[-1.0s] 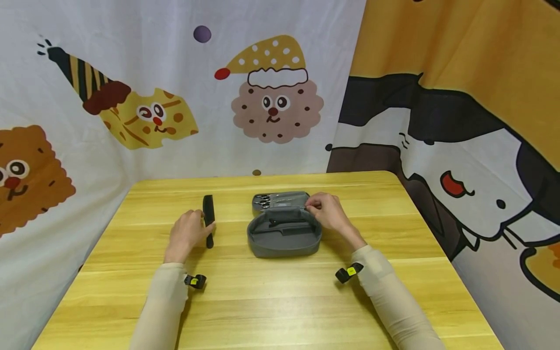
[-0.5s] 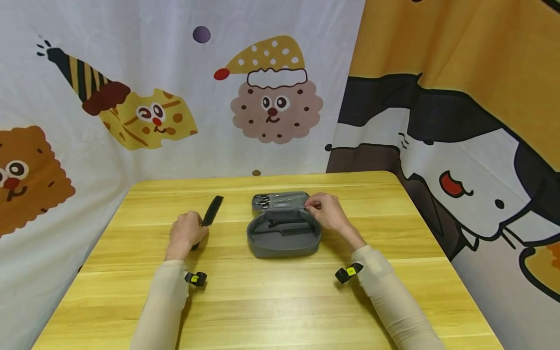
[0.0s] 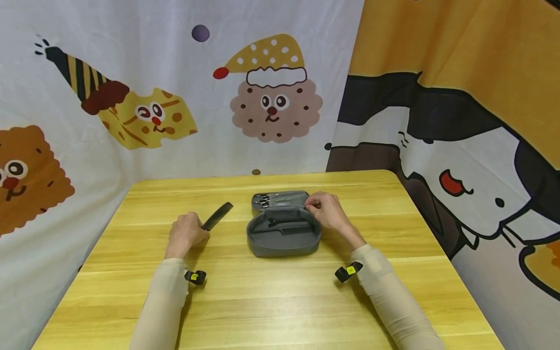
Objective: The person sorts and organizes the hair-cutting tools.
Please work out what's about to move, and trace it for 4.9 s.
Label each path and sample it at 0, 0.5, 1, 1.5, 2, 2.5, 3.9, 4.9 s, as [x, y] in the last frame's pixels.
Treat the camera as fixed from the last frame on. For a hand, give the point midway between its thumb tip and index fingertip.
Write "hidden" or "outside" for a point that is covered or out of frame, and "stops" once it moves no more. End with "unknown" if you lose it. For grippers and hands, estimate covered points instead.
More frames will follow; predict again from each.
black handled comb: [212, 222] [214, 223] [215, 221] [216, 221] [221, 209] [238, 208] [281, 223] [287, 229]
left hand: [202, 238] [203, 237] [205, 230] [206, 228] [211, 218] [231, 215] [270, 224] [277, 233]

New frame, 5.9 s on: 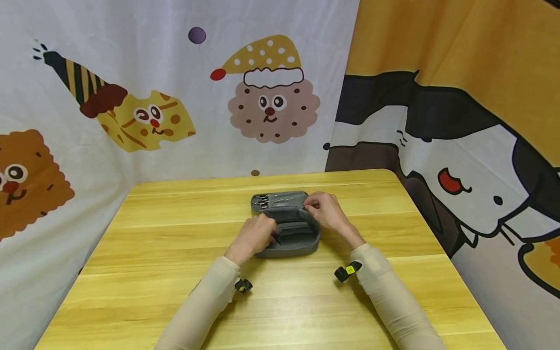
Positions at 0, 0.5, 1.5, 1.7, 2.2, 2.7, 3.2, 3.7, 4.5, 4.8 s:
left hand: [276, 239] [280, 241] [264, 203] [261, 204] [256, 204] stops
right hand: [306, 206] [306, 207] [306, 207] [306, 207] [306, 206] [306, 206] [306, 206] [307, 200] [311, 194] [311, 195]

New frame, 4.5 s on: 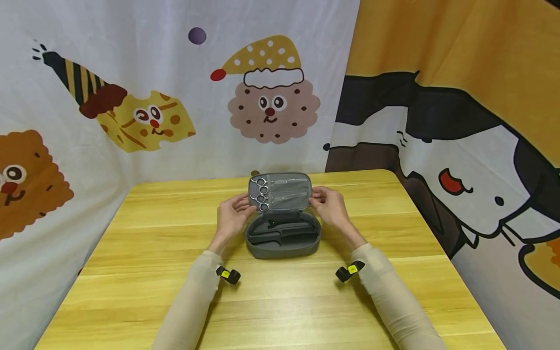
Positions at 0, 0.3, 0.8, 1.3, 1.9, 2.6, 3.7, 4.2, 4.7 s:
left hand: [254, 201] [253, 202] [252, 203] [250, 211] [251, 222] [252, 229] [281, 234] stops
right hand: [312, 195] [312, 195] [314, 199] [315, 207] [315, 221] [316, 224] [305, 211] stops

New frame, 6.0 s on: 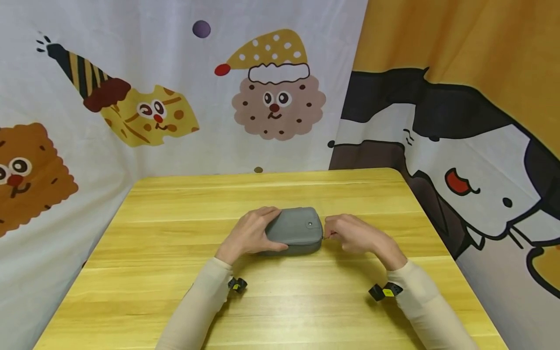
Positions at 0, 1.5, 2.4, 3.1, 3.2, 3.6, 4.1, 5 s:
left hand: [286, 229] [284, 229] [286, 230] [289, 244] [289, 250] [290, 256] [286, 256] [280, 260]
right hand: [338, 238] [296, 254] [300, 228] stops

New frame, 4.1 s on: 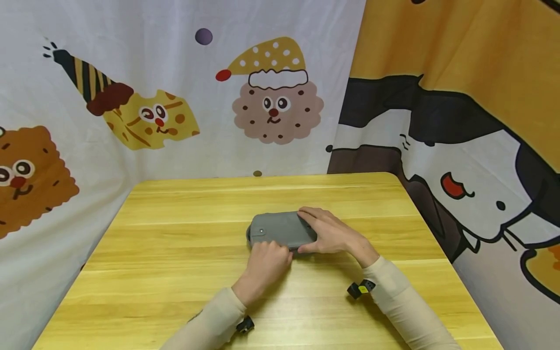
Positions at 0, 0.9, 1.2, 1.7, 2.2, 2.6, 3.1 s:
left hand: [285, 258] [278, 261] [283, 260] [280, 259] [265, 259] [245, 258] [242, 241]

